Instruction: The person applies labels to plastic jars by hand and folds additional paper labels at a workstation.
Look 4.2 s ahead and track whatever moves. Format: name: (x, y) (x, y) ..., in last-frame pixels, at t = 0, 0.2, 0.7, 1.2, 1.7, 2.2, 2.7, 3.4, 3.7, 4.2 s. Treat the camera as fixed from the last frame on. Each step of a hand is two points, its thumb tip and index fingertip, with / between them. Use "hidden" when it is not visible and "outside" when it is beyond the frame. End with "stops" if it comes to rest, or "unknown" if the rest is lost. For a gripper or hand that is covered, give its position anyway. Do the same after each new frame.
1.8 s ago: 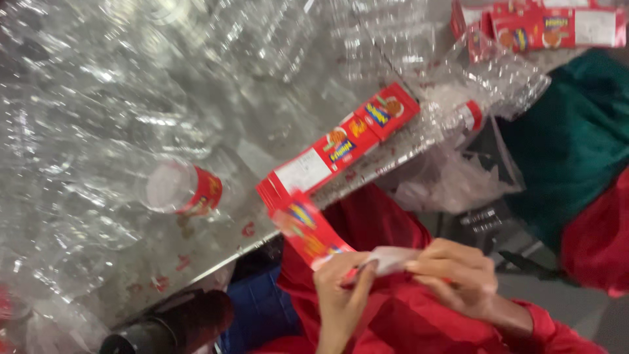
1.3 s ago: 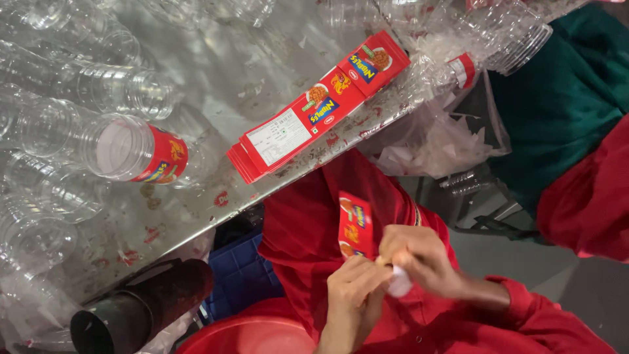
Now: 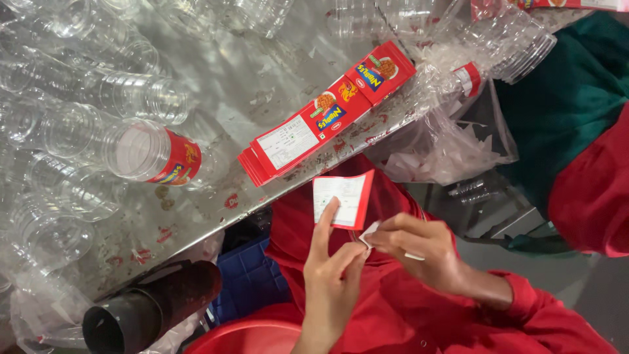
clear plastic jar: (509, 37) (509, 37) (509, 37) (509, 37) (498, 41) (427, 290) (423, 304) (420, 206) (386, 211) (417, 196)
red noodles label: (344, 205) (350, 208) (342, 220) (476, 217) (557, 252) (549, 286) (440, 299) (406, 217) (380, 212) (411, 196)
left hand: (365, 251)/(362, 250) (370, 251)/(370, 247) (347, 247)/(343, 240) (445, 244)/(444, 231) (531, 71)/(584, 36) (388, 271)/(386, 274) (403, 319)/(393, 306) (389, 248)/(359, 217) (369, 239)/(349, 201) (395, 251)/(370, 199)
right hand: (378, 248)/(375, 237) (376, 247)/(373, 237) (478, 113)/(468, 111) (464, 232)/(456, 196) (608, 217)/(600, 222) (482, 275)/(474, 245) (444, 284)/(428, 239) (385, 254)/(403, 223) (400, 246)/(410, 241) (407, 164)/(421, 148)

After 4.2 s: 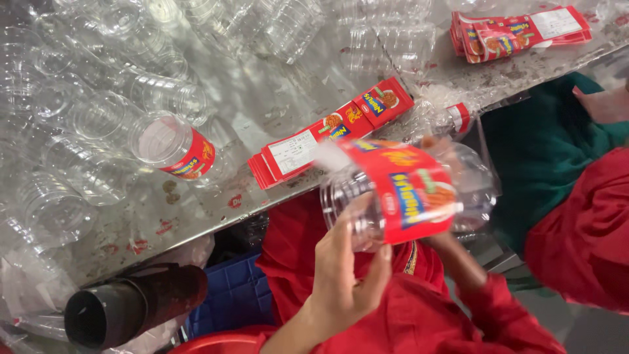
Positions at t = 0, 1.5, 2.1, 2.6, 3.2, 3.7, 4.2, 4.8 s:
clear plastic jar: (408, 195) (370, 188) (366, 205) (367, 236) (263, 76) stops
red noodles label: (403, 192) (358, 188) (356, 210) (377, 231) (271, 89) stops
red noodles label: (331, 131) (331, 131) (331, 131) (331, 131) (422, 173) (390, 258) (379, 231) (365, 228)
left hand: (386, 244)/(367, 196) (332, 213)/(327, 183) (341, 257)/(315, 220) (383, 273)/(350, 249) (320, 156)/(301, 128) (369, 239)/(370, 237) (378, 266)/(376, 261) (368, 257)/(370, 252)
right hand: (401, 180)/(414, 166) (377, 239)/(390, 229) (384, 244)/(395, 236) (416, 196)/(443, 196) (411, 192)/(421, 191) (401, 231)/(417, 207) (383, 258)/(383, 252) (426, 211)/(422, 228)

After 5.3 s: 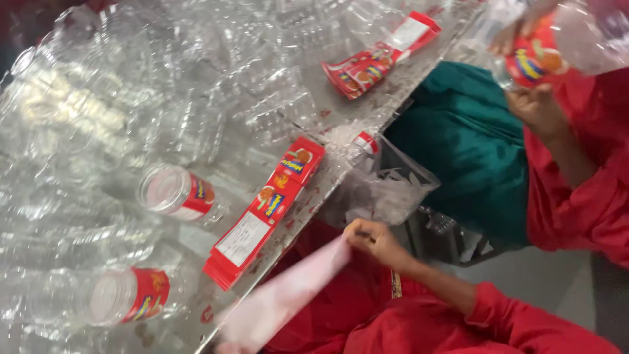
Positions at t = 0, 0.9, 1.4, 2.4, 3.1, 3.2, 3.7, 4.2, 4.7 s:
clear plastic jar: (280, 110) (280, 110) (280, 110) (280, 110) (369, 322) (370, 325) (376, 345) (341, 265) (313, 279)
red noodles label: (290, 290) (323, 277) (334, 276) (396, 200) (464, 274) (396, 327) (387, 335) (311, 288) (303, 287)
left hand: (312, 284)/(289, 270) (353, 315)/(347, 312) (364, 307)/(357, 303) (275, 189)/(245, 176) (360, 321)/(352, 321) (355, 333)/(356, 333) outside (330, 319)/(307, 290) (325, 321)/(299, 290)
right hand: (348, 245)/(352, 242) (350, 268)/(353, 284) (356, 310)/(355, 293) (432, 187)/(425, 186) (410, 288)/(395, 249) (395, 332)/(366, 288) (401, 305)/(373, 261) (383, 293)/(394, 235) (355, 305)/(361, 292)

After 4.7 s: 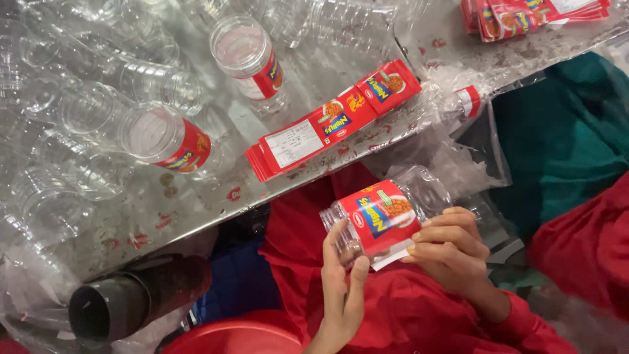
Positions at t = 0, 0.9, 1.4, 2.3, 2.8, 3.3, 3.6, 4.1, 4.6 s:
clear plastic jar: (387, 215) (221, 87) (214, 91) stops
red noodles label: (378, 218) (239, 97) (227, 105) stops
red noodles label: (332, 119) (321, 128) (339, 175) (380, 233) (392, 225) (397, 246) (387, 237) (348, 258) (366, 210)
left hand: (363, 259)/(346, 221) (251, 100)/(222, 65) (286, 179)/(280, 154) (379, 264)/(378, 260) (385, 265)/(382, 261) (396, 274)/(394, 275) (400, 274)/(399, 272) (311, 294)/(308, 288) (384, 266)/(374, 253)
right hand: (399, 258)/(414, 250) (335, 151)/(338, 143) (345, 207)/(345, 202) (380, 264)/(391, 245) (389, 266)/(393, 251) (391, 245)/(385, 259) (396, 255)/(400, 259) (386, 228)/(383, 218) (393, 254)/(398, 241)

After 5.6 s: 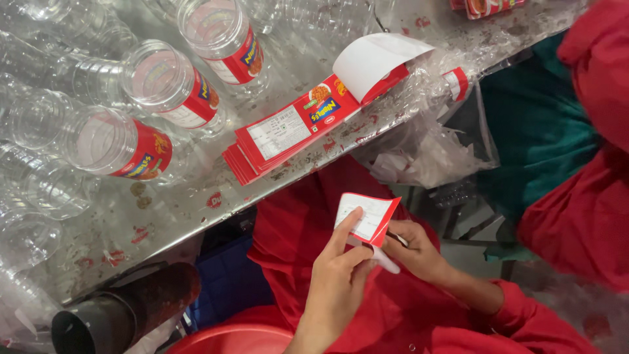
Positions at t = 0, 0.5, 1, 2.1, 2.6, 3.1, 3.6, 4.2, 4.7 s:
clear plastic jar with red label: (126, 146) (126, 146) (126, 146) (126, 146) (126, 146) (126, 146) (126, 146) (126, 146) (100, 142)
clear plastic jar: (223, 41) (223, 41) (223, 41) (223, 41) (223, 41) (223, 41) (223, 41) (223, 41) (288, 65)
clear plastic jar: (174, 88) (174, 88) (174, 88) (174, 88) (174, 88) (174, 88) (174, 88) (174, 88) (208, 61)
clear plastic jar: (324, 14) (324, 14) (324, 14) (426, 287) (422, 303) (407, 209) (388, 202) (134, 241) (119, 209)
red noodles label: (367, 221) (351, 240) (435, 163) (425, 315) (433, 307) (385, 217) (381, 203) (164, 234) (135, 212)
left hand: (371, 264)/(372, 257) (346, 272)/(359, 255) (374, 173)/(378, 141) (390, 287)/(388, 286) (395, 332)/(393, 301) (377, 264)/(348, 216) (373, 251)/(346, 210) (158, 216)/(73, 187) (140, 164)/(125, 163)
right hand: (382, 241)/(372, 238) (474, 106)/(444, 113) (473, 184)/(466, 175) (433, 301)/(421, 259) (428, 282)/(414, 233) (410, 241)/(433, 218) (402, 239)/(410, 229) (298, 116)/(300, 74) (259, 90)/(258, 73)

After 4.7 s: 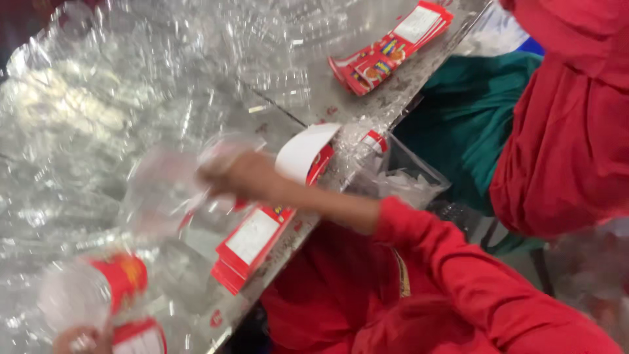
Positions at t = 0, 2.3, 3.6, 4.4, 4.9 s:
clear plastic jar with red label: (98, 287) (313, 58) (313, 58) hidden hidden
clear plastic jar: (128, 340) (331, 104) (331, 104) hidden hidden
red noodles label: (140, 338) (329, 104) (329, 104) hidden hidden
red noodles label: (278, 205) (278, 205) (327, 301) (329, 293) (345, 297)
left hand: (137, 292)/(125, 296) (270, 253)/(230, 239) (336, 310)/(332, 305) (373, 328)/(368, 325) (366, 331)/(366, 328)
right hand: (218, 194)/(214, 181) (410, 1)/outside (372, 291)/(364, 269) (375, 335)/(367, 316) (381, 280)/(379, 289)

